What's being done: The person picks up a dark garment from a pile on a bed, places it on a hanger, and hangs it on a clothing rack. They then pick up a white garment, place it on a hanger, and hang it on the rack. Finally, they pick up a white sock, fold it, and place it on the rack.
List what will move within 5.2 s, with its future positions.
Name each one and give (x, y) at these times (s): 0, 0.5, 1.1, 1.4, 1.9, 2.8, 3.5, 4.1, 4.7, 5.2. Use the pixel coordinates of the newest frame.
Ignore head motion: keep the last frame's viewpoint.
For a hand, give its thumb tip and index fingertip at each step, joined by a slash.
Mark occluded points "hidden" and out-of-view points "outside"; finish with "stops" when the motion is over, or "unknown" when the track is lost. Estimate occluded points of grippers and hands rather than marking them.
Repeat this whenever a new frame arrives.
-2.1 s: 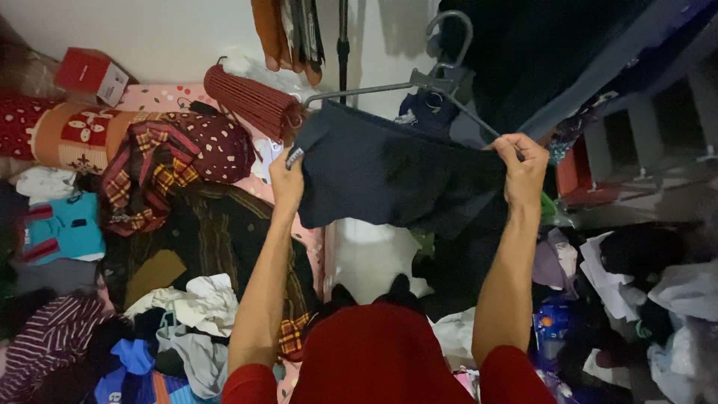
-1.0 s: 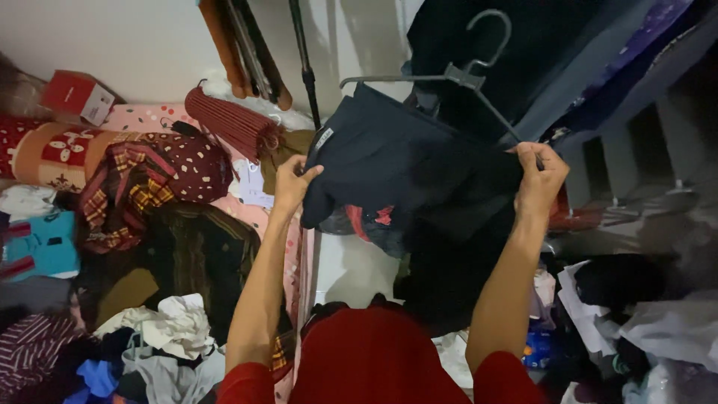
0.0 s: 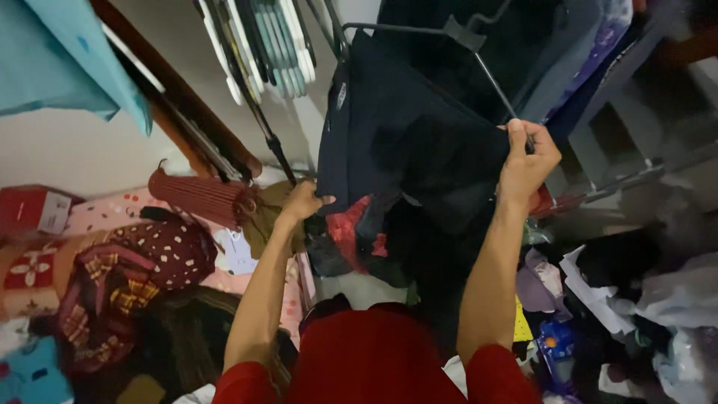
dark navy shorts: (406, 137) (419, 81) (440, 40) (434, 45) (433, 41) (437, 55) (434, 62) outside stops
gray plastic hanger: (462, 34) outside outside outside outside outside outside outside hidden hidden
left hand: (334, 197)/(325, 201) (338, 153)/(335, 165) (359, 100)/(343, 120) (361, 106)/(358, 120) (367, 115)/(366, 127) (394, 115)/(398, 127) (390, 116)/(389, 115) (340, 183)/(339, 180) (228, 366)/(226, 360) outside
right hand: (511, 119)/(507, 124) (530, 66)/(521, 76) outside outside outside (469, 121)/(474, 118) (461, 127)/(458, 132) (398, 180)/(397, 187) (281, 328)/(280, 326) outside

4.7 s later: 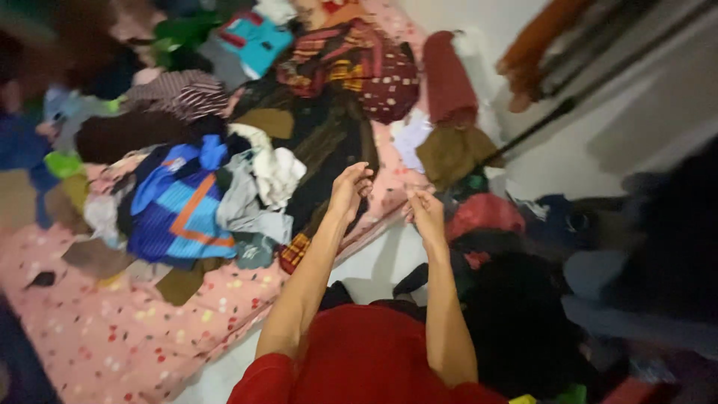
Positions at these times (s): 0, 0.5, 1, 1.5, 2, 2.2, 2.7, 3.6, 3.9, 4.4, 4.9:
white underwear: (245, 202) (245, 202) (245, 202) (245, 202) (245, 202) (248, 197) (258, 208) (239, 148) (202, 111) (169, 97) (179, 104)
mint green plastic hanger: hidden hidden hidden (248, 153) (248, 153) (248, 153) (261, 176) (231, 137) (205, 88) (192, 70) (173, 65)
left hand: (363, 169)/(365, 165) (268, 181)/(272, 177) (218, 169)/(220, 166) (204, 181)/(207, 182) (221, 194)/(219, 191) (224, 200)/(222, 198) (241, 213)/(231, 209) (228, 147)/(229, 153) (178, 100)/(180, 102) (101, 56)/(107, 64) (173, 82)/(145, 79)
right hand: (410, 195)/(407, 194) (312, 186)/(313, 186) (255, 152)/(256, 154) (249, 144)/(249, 145) (242, 165)/(248, 161) (244, 171)/(242, 154) (252, 184)/(251, 171) (239, 123)/(248, 116) (224, 77)/(237, 77) (231, 53)/(234, 56) (202, 45)/(205, 49)

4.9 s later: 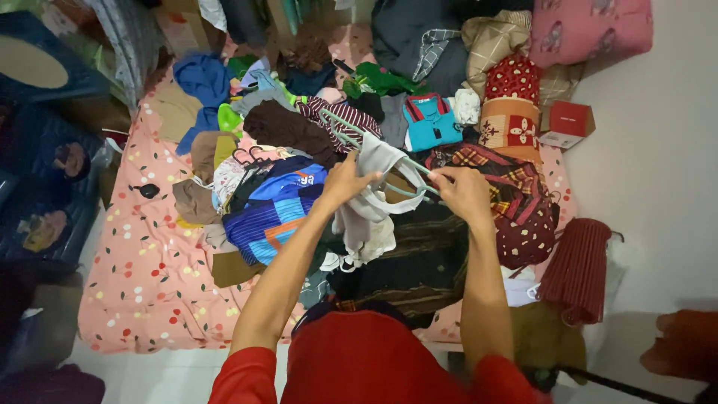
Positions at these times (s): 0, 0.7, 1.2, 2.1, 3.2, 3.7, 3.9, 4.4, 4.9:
white underwear: (370, 191) (370, 183) (363, 190) (350, 182) (335, 184) (337, 175) (339, 171) (339, 183) (336, 185)
mint green plastic hanger: (387, 157) (369, 148) (368, 144) (340, 151) (312, 139) (319, 130) (320, 128) (374, 134) (398, 187)
left hand: (381, 175)/(358, 152) (383, 175)/(363, 162) (350, 148)/(350, 153) (338, 137)/(344, 138) (279, 121)/(296, 151) (282, 115)/(298, 152) (273, 115)/(293, 151) (358, 135)/(353, 150) (350, 130)/(354, 141)
right hand: (433, 175)/(430, 175) (419, 172)/(416, 171) (420, 174)/(417, 172) (406, 174)/(401, 166) (396, 199)/(398, 202) (386, 230)/(378, 222) (393, 216)/(388, 205) (426, 188)/(425, 176) (446, 236)/(444, 224)

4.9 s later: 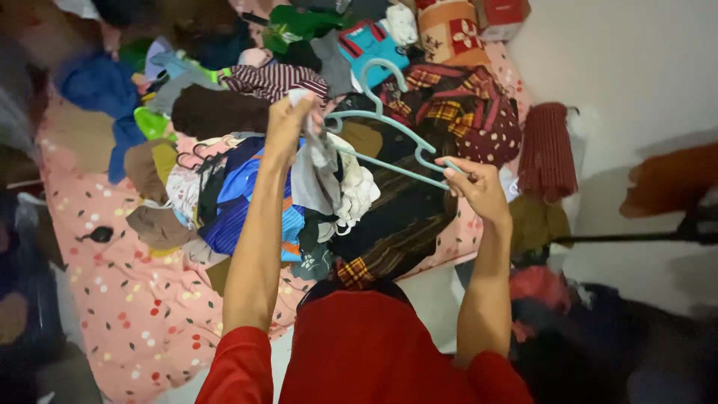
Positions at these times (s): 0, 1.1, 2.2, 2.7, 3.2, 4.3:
white underwear: (314, 157) (471, 193) (713, 374) (716, 382) (714, 387) (682, 355)
mint green plastic hanger: (379, 137) (616, 231) outside outside outside outside
left hand: (312, 93)/(320, 104) (515, 170)/(528, 174) outside outside outside outside
right hand: (447, 171)/(441, 159) (648, 329)/(647, 312) outside outside outside (607, 335)/(630, 324)

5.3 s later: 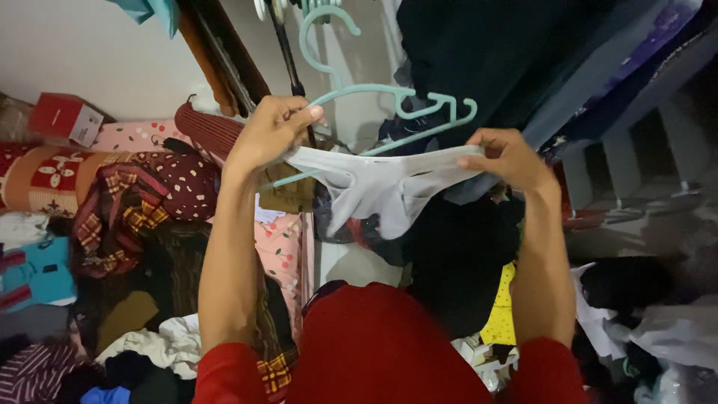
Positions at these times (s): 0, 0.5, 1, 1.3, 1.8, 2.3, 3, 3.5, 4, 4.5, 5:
white underwear: (381, 189) (386, 176) (383, 188) (382, 194) (376, 197) (369, 197) (381, 187) (371, 191) (387, 181) (407, 170) (400, 178)
mint green plastic hanger: (359, 116) (347, 125) (354, 139) (361, 139) (369, 135) (376, 134) (381, 122) (387, 126) (426, 87) (435, 76) (428, 76)
left hand: (322, 110)/(317, 130) (319, 112)/(318, 134) (318, 122)/(316, 142) (329, 120)/(327, 143) (337, 119)/(334, 140) (346, 117)/(345, 135) (353, 103)/(351, 123) (359, 110)/(359, 130) (346, 81)/(346, 93) (417, 157)/(416, 151) (407, 145)/(415, 149)
right hand: (454, 168)/(460, 156) (471, 140)/(476, 134) (470, 132)/(476, 124) (462, 134)/(463, 125) (446, 134)/(444, 120) (450, 122)/(445, 88) (470, 103)/(466, 87) (441, 106)/(453, 83) (467, 80)/(470, 88) (481, 72)/(478, 89) (471, 73)/(475, 99)

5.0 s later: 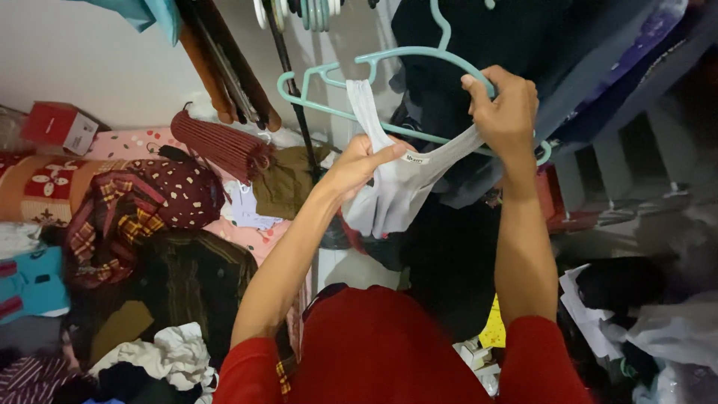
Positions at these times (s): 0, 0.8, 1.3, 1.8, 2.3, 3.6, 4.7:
white underwear: (398, 180) (389, 181) (388, 179) (386, 184) (389, 182) (384, 201) (387, 182)
mint green plastic hanger: (424, 81) (418, 89) (415, 89) (414, 89) (419, 90) (394, 146) (395, 100)
left hand: (405, 147)/(413, 151) (394, 141)/(403, 147) (394, 140)/(401, 147) (393, 141)/(399, 146) (387, 141)/(396, 142) (392, 150)/(396, 157) (412, 117)/(399, 94)
right hand: (466, 77)/(470, 102) (460, 84)/(463, 106) (459, 83)/(460, 105) (458, 84)/(459, 102) (463, 87)/(466, 109) (409, 131)/(407, 122) (421, 181)/(429, 162)

